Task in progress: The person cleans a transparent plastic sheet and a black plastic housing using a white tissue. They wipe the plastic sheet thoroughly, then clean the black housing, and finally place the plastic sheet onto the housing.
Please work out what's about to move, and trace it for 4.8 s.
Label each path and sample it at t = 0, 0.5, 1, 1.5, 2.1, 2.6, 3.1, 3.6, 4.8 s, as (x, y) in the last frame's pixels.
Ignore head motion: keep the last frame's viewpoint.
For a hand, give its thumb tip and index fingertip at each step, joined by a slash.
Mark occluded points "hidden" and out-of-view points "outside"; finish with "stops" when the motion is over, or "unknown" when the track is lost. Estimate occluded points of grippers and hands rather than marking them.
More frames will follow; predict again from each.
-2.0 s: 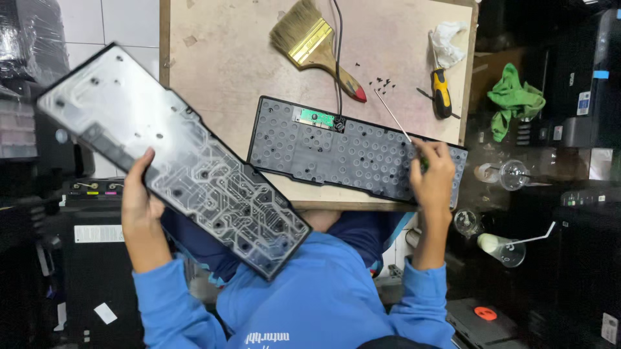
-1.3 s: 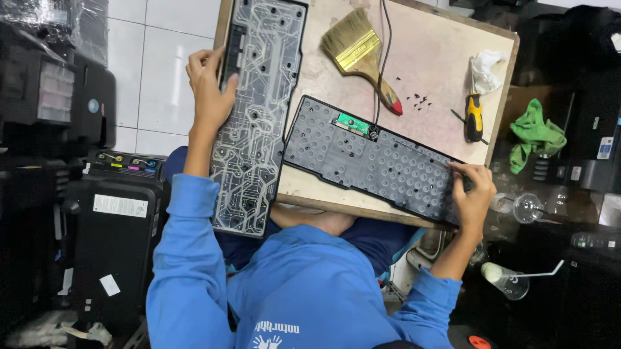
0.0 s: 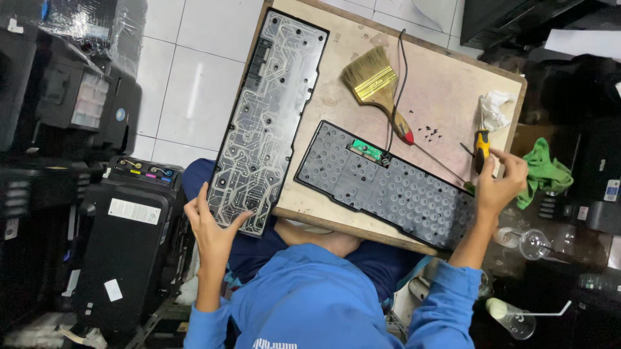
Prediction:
transparent plastic circuit sheet: (267, 125) (278, 123) (274, 125) (276, 124) (272, 129) (328, 144) (339, 185) stops
crumpled white tissue: (495, 110) (495, 110) (523, 104) (481, 152) (412, 170) (428, 177) (516, 231) (413, 177) (421, 198)
left hand: (249, 212)/(204, 184) (266, 146)/(255, 118) (277, 131)/(250, 89) (285, 102)/(251, 88) (278, 96)/(265, 95) (378, 231)/(376, 153) (377, 209)/(382, 193) (346, 217)/(355, 186) (370, 200)/(363, 154)
right hand: (492, 159)/(491, 151) (496, 106)/(518, 93) (513, 108)/(524, 97) (469, 165)/(479, 157) (411, 180)/(411, 175) (428, 188)/(435, 180) (521, 237)/(536, 234) (395, 195)/(398, 180) (443, 189)/(440, 185)

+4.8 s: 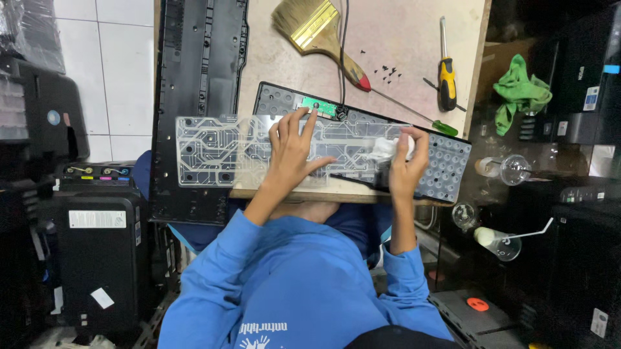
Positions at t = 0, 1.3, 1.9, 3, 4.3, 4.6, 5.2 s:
crumpled white tissue: (387, 149) (371, 154) (367, 153) (388, 166) (388, 159) (386, 165) (368, 183)
left hand: (334, 162)/(315, 112) (323, 149)/(326, 122) (324, 146)/(323, 120) (315, 186)/(328, 155) (319, 181)/(323, 172) (312, 169)/(315, 165) (321, 160)/(321, 163)
right hand: (407, 135)/(404, 131) (362, 147)/(366, 116) (362, 142)/(371, 118) (376, 156)/(382, 139) (368, 157)/(378, 136) (373, 155)/(392, 132) (328, 199)/(330, 175)

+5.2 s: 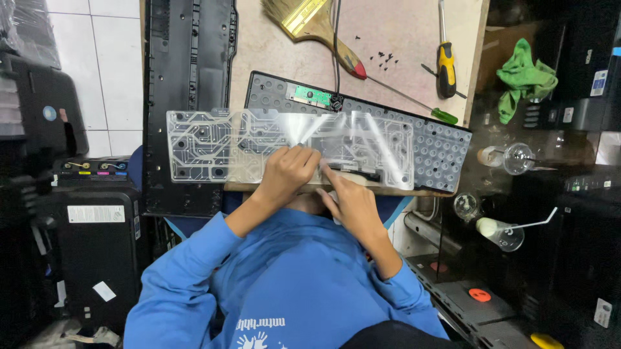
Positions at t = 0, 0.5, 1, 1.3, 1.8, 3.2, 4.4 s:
crumpled white tissue: (363, 175) (347, 191) (382, 153) (309, 133) (310, 116) (368, 137) (327, 132)
left hand: (314, 152)/(314, 156) (291, 139)/(290, 139) (295, 151)/(292, 152) (300, 155)/(297, 154) (309, 165)/(303, 135) (303, 161)/(303, 137) (299, 170)/(301, 146)
right hand: (322, 193)/(324, 168) (353, 167)/(356, 141) (392, 135)/(396, 131) (310, 148)/(304, 127) (311, 138)/(295, 124) (366, 142)/(363, 126) (322, 151)/(319, 139)

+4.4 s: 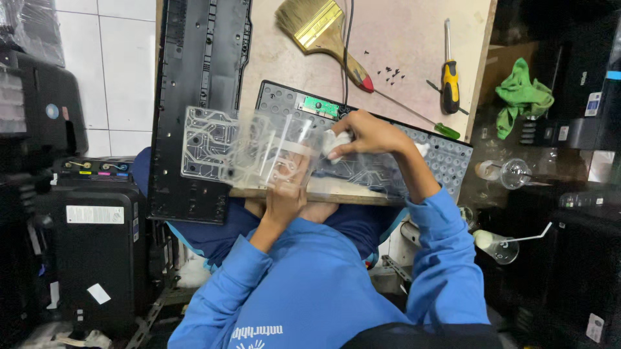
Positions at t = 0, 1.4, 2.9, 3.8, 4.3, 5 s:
transparent plastic circuit sheet: (291, 155) (297, 162) (289, 154) (353, 164) (349, 158) (350, 153)
crumpled white tissue: (336, 143) (387, 115) (320, 144) (401, 168) (340, 127) (297, 107)
left hand: (306, 179)/(309, 156) (301, 185)/(306, 153) (255, 184)/(227, 172) (333, 190)/(333, 162) (337, 186)/(332, 154) (322, 169)/(274, 134)
right hand: (330, 161)/(327, 149) (382, 123)/(384, 105) (318, 158)/(326, 146) (409, 174)/(405, 163) (338, 156)/(340, 132) (297, 132)/(286, 124)

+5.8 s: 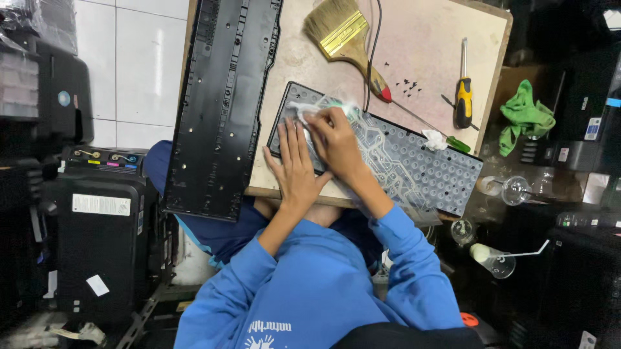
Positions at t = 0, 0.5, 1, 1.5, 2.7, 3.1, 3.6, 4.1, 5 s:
transparent plastic circuit sheet: (367, 158) (356, 160) (366, 173) (343, 172) (334, 194) (349, 197) (360, 197) (355, 183) (356, 168)
crumpled white tissue: (303, 111) (356, 88) (332, 105) (350, 106) hidden (384, 113) (378, 200) (377, 173) (357, 175)
left hand: (330, 173)/(300, 126) (335, 154)/(307, 127) (307, 126)/(329, 104) (283, 146)/(319, 114) (311, 150)/(343, 144) (337, 148)/(325, 141) (322, 137)/(340, 144) (370, 199)/(330, 133) (363, 192)/(330, 143)
right hand: (309, 124)/(306, 118) (350, 96)/(355, 86) (338, 135)/(336, 121) (348, 126)/(347, 110) (344, 111)/(345, 139) (377, 116)/(378, 111) (350, 190)/(350, 180) (364, 170)/(372, 166) (390, 165)/(370, 167)

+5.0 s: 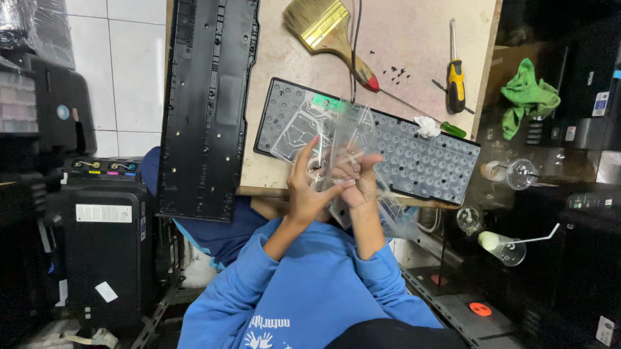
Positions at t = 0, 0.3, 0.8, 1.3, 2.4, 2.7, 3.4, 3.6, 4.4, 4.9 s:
transparent plastic circuit sheet: (344, 160) (344, 162) (337, 169) (335, 176) (336, 173) (335, 179) (331, 169) (333, 182) (336, 210) (332, 214)
crumpled white tissue: (347, 167) (347, 166) (409, 152) (381, 127) (366, 138) (371, 158) (349, 145) (350, 159) (354, 158) (352, 168)
left hand: (351, 184)/(315, 135) (335, 168)/(318, 140) (319, 152)/(320, 142) (320, 158)/(326, 154) (321, 164)/(320, 142) (334, 194)/(317, 138) (337, 168)/(325, 137) (334, 176)/(322, 142) (332, 198)/(325, 158) (332, 202)/(327, 158)
right hand: (379, 154)/(360, 158) (379, 151)/(359, 164) (399, 159)/(419, 140) (371, 136)/(379, 103) (367, 145)/(364, 116) (370, 158)/(358, 139) (353, 151)/(347, 151) (353, 172)/(357, 166) (344, 168)/(356, 131) (343, 171)/(344, 156)

